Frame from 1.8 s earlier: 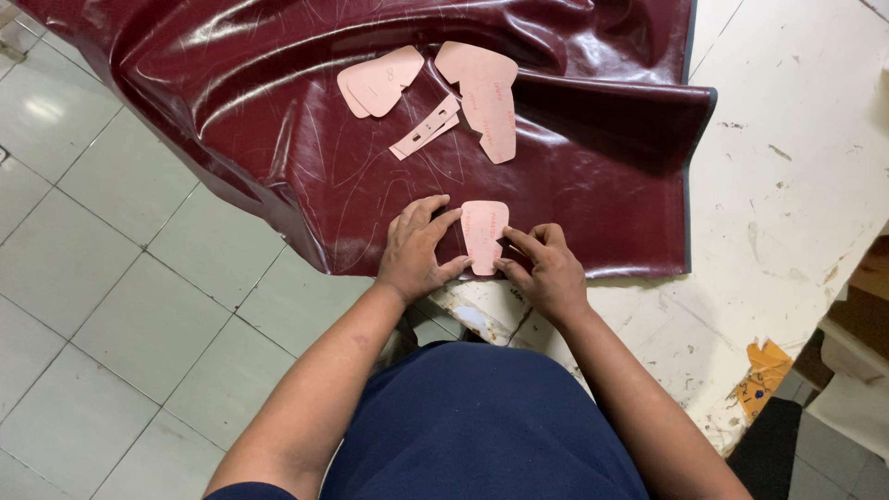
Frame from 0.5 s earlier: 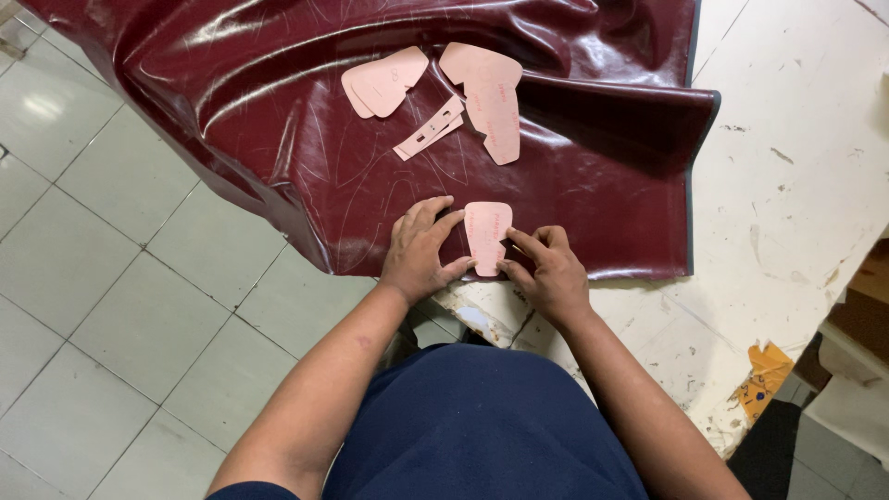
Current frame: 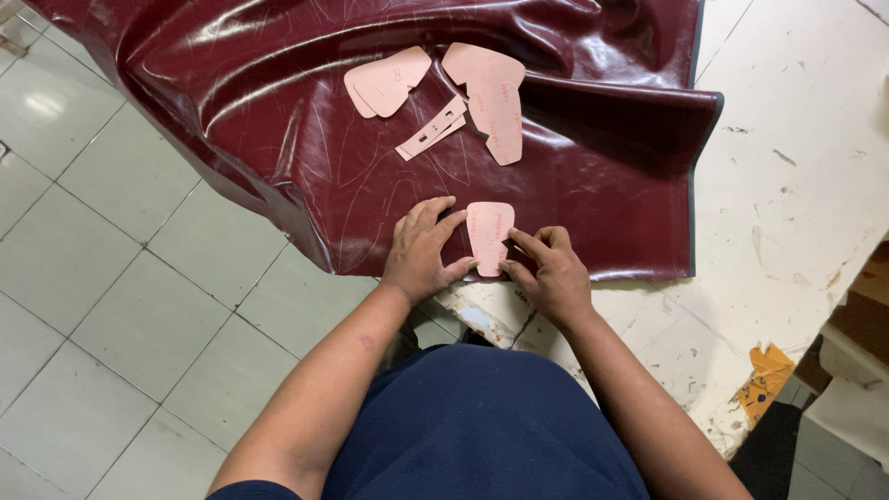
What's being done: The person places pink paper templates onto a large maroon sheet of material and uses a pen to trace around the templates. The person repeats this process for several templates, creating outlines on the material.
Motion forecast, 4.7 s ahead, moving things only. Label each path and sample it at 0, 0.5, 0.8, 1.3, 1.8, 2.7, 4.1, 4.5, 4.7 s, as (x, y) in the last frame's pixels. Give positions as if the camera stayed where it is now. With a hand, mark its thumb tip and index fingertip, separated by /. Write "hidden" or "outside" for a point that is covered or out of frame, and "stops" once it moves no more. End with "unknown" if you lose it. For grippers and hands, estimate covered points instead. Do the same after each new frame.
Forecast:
thin gold pen: hidden hidden (508, 197) (468, 212) (470, 198) (521, 233) (508, 277) (496, 276) (489, 276)
left hand: (475, 263)/(464, 211) (470, 262)/(477, 249) (479, 271)/(474, 237) (480, 276)/(474, 238) (480, 269)/(478, 259) (479, 261)/(494, 237) (482, 264)/(485, 248) stops
right hand: (502, 267)/(512, 233) (501, 263)/(510, 232) (510, 207)/(509, 201) (463, 218)/(469, 223) (467, 198)/(472, 196) (519, 233)/(522, 229) (508, 283)/(510, 279) (495, 285)/(495, 278) (487, 284)/(489, 276)

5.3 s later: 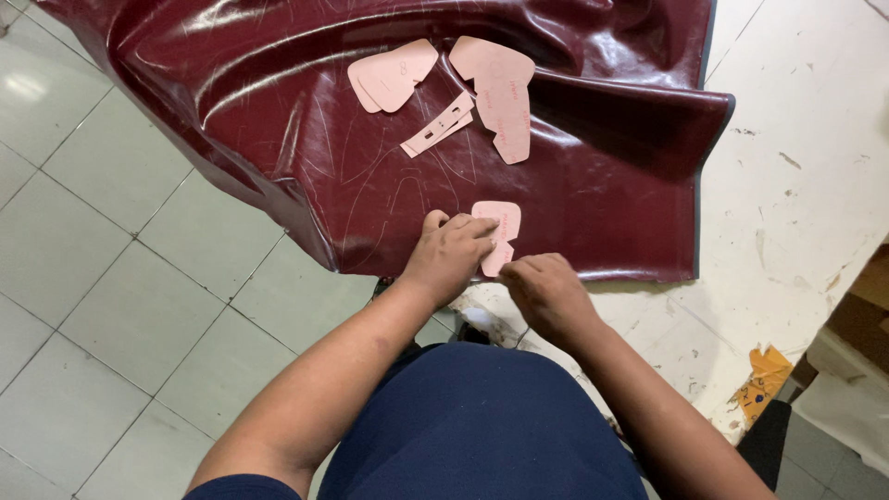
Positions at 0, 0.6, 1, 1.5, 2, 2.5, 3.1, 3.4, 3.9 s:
small pink notched paper template: (500, 235) (489, 220) (482, 234) (492, 231) (563, 229) (548, 236) (536, 240) stops
left hand: (483, 252)/(493, 247) (491, 279)/(486, 256) (482, 276)/(486, 222) (460, 273)/(487, 243) (470, 271)/(472, 227) (518, 269)/(514, 243) (516, 272)/(511, 261) stops
right hand: (503, 279)/(503, 274) (482, 255)/(486, 253) (475, 211)/(477, 211) (502, 230)/(517, 204) (570, 260)/(577, 263) (566, 264)/(572, 235) (561, 265)/(562, 240) stops

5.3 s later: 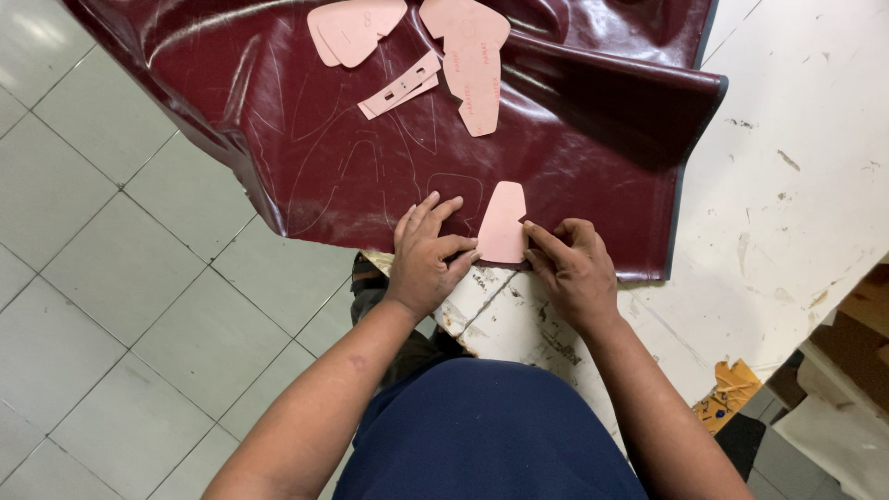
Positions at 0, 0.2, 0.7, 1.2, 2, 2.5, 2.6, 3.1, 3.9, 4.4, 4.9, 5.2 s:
thin gold pen: hidden hidden hidden hidden (475, 218) (503, 169) (506, 169) (526, 195) (531, 224) (529, 256) (479, 246) (489, 248)
left hand: (477, 256)/(474, 249) (480, 256)/(475, 250) (479, 257)/(475, 248) (477, 254)/(472, 249) (500, 271)/(487, 233) (495, 263)/(493, 247) (495, 262)/(492, 260) (492, 255)/(492, 253) (489, 247)/(500, 235) (486, 244)/(495, 235) (485, 233)/(489, 224) (487, 230)/(491, 226)
right hand: (527, 255)/(530, 229) (526, 254)/(529, 228) (526, 255)/(527, 228) (525, 255)/(526, 228) (473, 215)/(477, 215) (502, 169)/(507, 169) (506, 167)/(509, 167) (531, 193)/(534, 191) (537, 226)/(537, 221) (534, 265)/(534, 257) (478, 259)/(475, 249) (497, 251)/(497, 246)

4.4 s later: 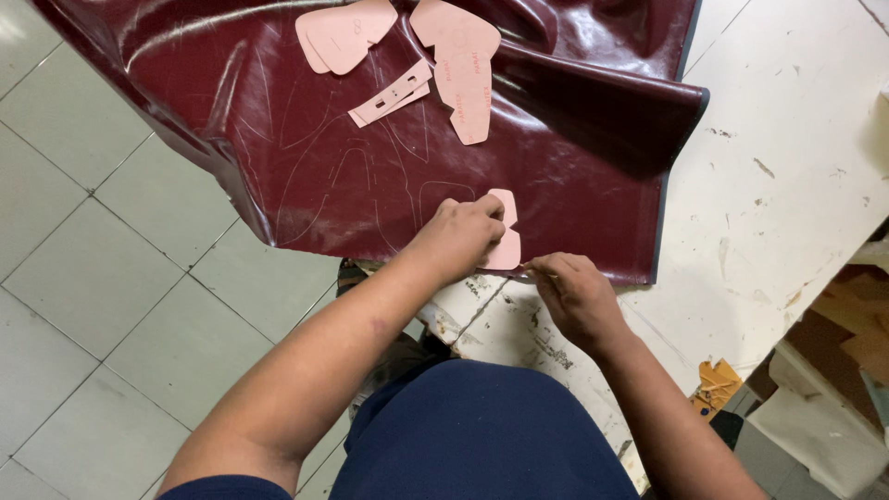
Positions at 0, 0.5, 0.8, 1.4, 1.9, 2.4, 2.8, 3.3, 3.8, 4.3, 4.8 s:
small pink notched paper template: (506, 231) (506, 223) (503, 224) (495, 236) (555, 220) (540, 226) (540, 225) (536, 221) stops
thin gold pen: (526, 268) (478, 259) (488, 261) (513, 196) (562, 263) hidden hidden hidden hidden hidden hidden
left hand: (483, 256)/(492, 247) (483, 245)/(486, 236) (484, 242)/(487, 238) (467, 232)/(458, 206) (455, 226)/(461, 208) (520, 261)/(511, 217) (522, 259)/(513, 216) (505, 244)/(512, 215) (521, 258)/(508, 211) stops
right hand: (532, 277)/(531, 269) (477, 272)/(475, 262) (496, 264)/(496, 259) (498, 240)/(516, 192) (549, 276)/(564, 259) (550, 262)/(563, 227) (548, 260)/(564, 225) (549, 253)/(560, 221) stops

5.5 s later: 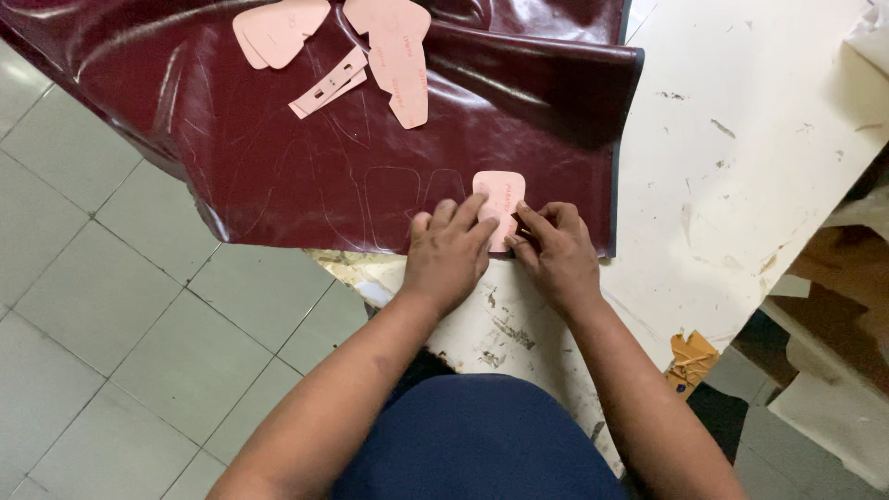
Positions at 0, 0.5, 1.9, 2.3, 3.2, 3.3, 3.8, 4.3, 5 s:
thin gold pen: hidden (490, 201) (496, 163) (531, 180) (525, 222) (526, 224) (512, 254) (485, 230) (534, 242)
left hand: (484, 249)/(491, 223) (495, 257)/(486, 214) (488, 251)/(499, 224) (501, 236)/(501, 228) (487, 233)/(492, 232) (487, 237)/(495, 230) (481, 232)/(490, 231) (483, 226)/(493, 229) (487, 238)/(489, 231)
right hand: (512, 243)/(521, 209) (494, 194)/(495, 196) (496, 167)/(494, 165) (534, 181)/(532, 178) (532, 228)/(529, 220) (533, 230)/(531, 222) (516, 260)/(517, 254) (493, 237)/(488, 233) (544, 239)/(545, 237)

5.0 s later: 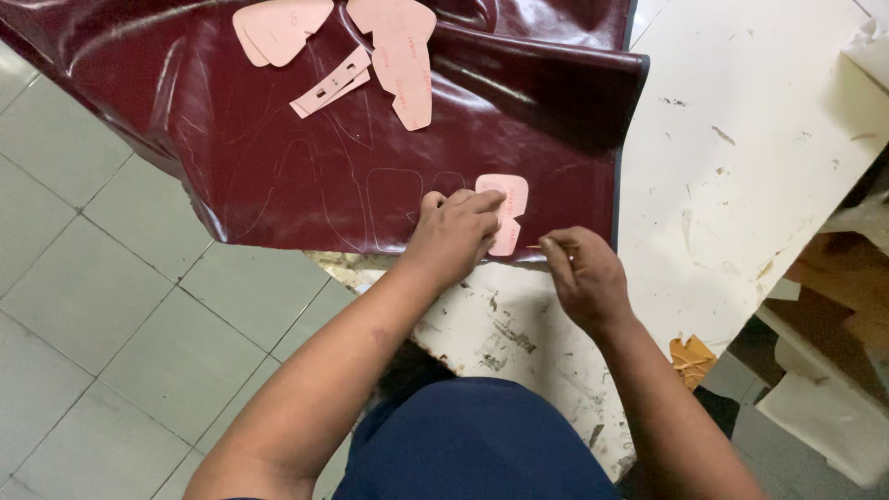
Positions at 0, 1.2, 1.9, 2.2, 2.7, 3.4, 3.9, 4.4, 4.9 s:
small pink notched paper template: (506, 211) (554, 218) (549, 219) (548, 220) (548, 221) (548, 220) (541, 218) (540, 206) (550, 214)
thin gold pen: (538, 247) hidden hidden hidden hidden hidden (555, 214) (530, 226) (556, 169)
left hand: (490, 242)/(492, 234) (527, 251)/(530, 217) (523, 252)/(524, 221) (523, 255)/(523, 225) (523, 253)/(523, 227) (521, 252)/(522, 224) (528, 273)/(532, 221) (527, 273)/(528, 224) (538, 262)/(536, 243)
right hand: (547, 244)/(548, 242) (579, 247)/(582, 229) (575, 247)/(577, 222) (575, 247)/(575, 225) (573, 248)/(575, 225) (572, 248)/(571, 224) (565, 195)/(565, 200) (531, 216)/(536, 221) (556, 168)/(560, 165)

